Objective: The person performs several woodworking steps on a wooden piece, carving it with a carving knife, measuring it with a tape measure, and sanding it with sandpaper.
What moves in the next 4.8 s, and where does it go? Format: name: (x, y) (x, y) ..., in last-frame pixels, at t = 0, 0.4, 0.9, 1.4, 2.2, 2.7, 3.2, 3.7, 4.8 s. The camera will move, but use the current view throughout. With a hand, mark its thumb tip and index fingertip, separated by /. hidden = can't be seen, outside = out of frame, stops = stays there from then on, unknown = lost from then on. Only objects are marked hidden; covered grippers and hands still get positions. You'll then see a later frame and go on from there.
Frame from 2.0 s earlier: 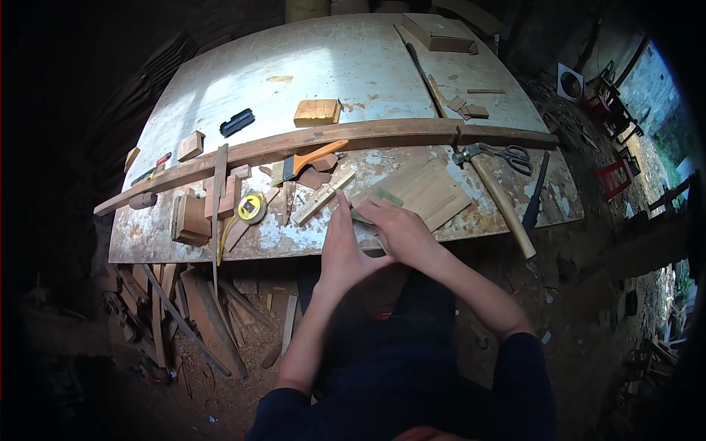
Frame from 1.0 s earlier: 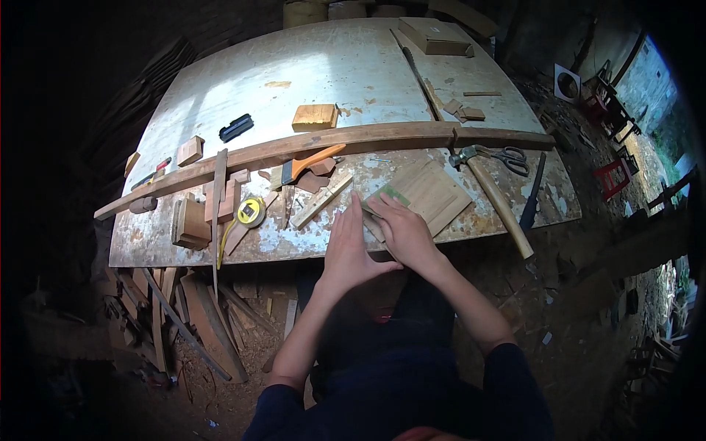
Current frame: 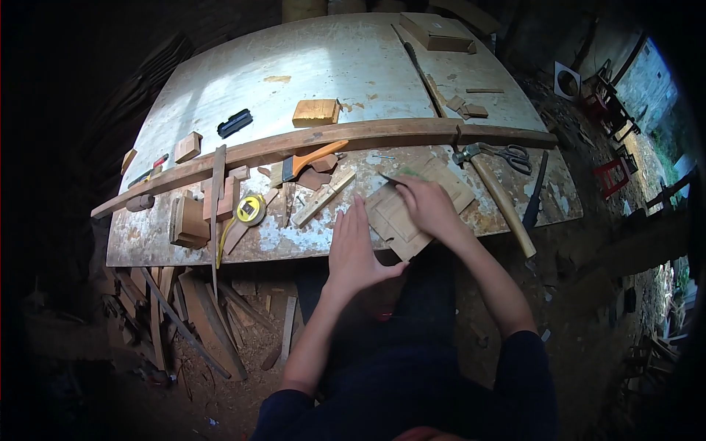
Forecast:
green sandpaper piece: (399, 178) (438, 160) (411, 174) (384, 206) (421, 224) (413, 226) (428, 181) (403, 179) (390, 178)
right hand: (411, 179)/(406, 171) (423, 179)/(420, 167) (407, 192)/(399, 180) (395, 222)/(389, 204) (432, 238)/(429, 218) (427, 237)/(420, 216) (433, 187)/(430, 173) (414, 187)/(408, 172) (396, 197)/(391, 184)

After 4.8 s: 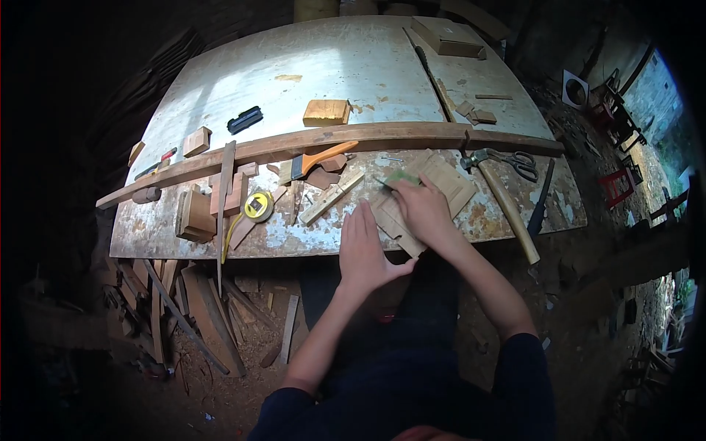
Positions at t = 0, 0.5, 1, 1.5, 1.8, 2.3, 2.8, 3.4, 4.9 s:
green sandpaper piece: (398, 180) (397, 201) (415, 216) (430, 222) (430, 202) (428, 172) (406, 175) (387, 201) (435, 204)
right hand: (404, 199)/(399, 186) (408, 208)/(404, 195) (419, 237)/(414, 217) (428, 246)/(427, 224) (434, 216)/(431, 200) (423, 186)/(420, 177) (403, 197)/(399, 184) (394, 208)/(389, 194) (436, 222)/(436, 204)

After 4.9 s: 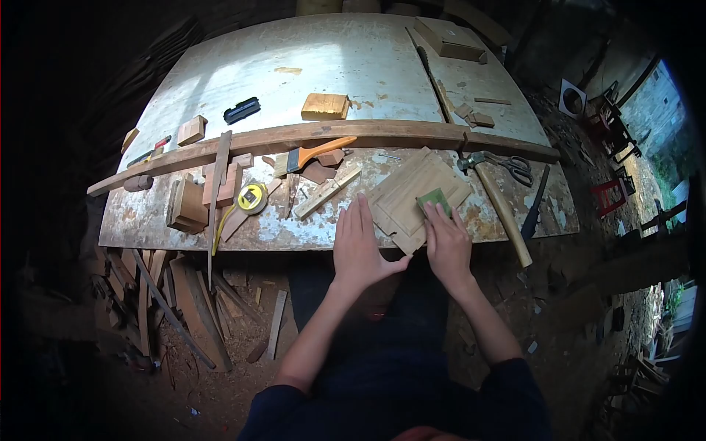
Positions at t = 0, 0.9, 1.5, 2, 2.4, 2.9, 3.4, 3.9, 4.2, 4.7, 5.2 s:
green sandpaper piece: (432, 203) (424, 152) (433, 178) (452, 194) (385, 231) (243, 160) (250, 166) stops
orange-handled paintbrush: (312, 152) (312, 152) (312, 152) (312, 152) (312, 152) (312, 152) (333, 156) (431, 197) (422, 184) (408, 187) (401, 194)
left hand: (404, 257)/(360, 196) (403, 257)/(358, 196) (405, 255)/(358, 193) (398, 247)/(365, 195) (367, 255)/(377, 239) (283, 174)/(276, 150) (326, 168)/(330, 153) (396, 228)/(377, 179) (398, 228)/(358, 172) (398, 230)/(353, 171) unknown
right hand: (432, 222)/(432, 203) (420, 166)/(419, 160) (416, 203)/(414, 187) (445, 215)/(441, 199) (432, 234)/(433, 215) (436, 227)/(437, 213) (434, 228)/(440, 209) (417, 207)/(414, 193) (413, 192)/(408, 182) (409, 195)/(401, 187) (405, 192)/(403, 184)

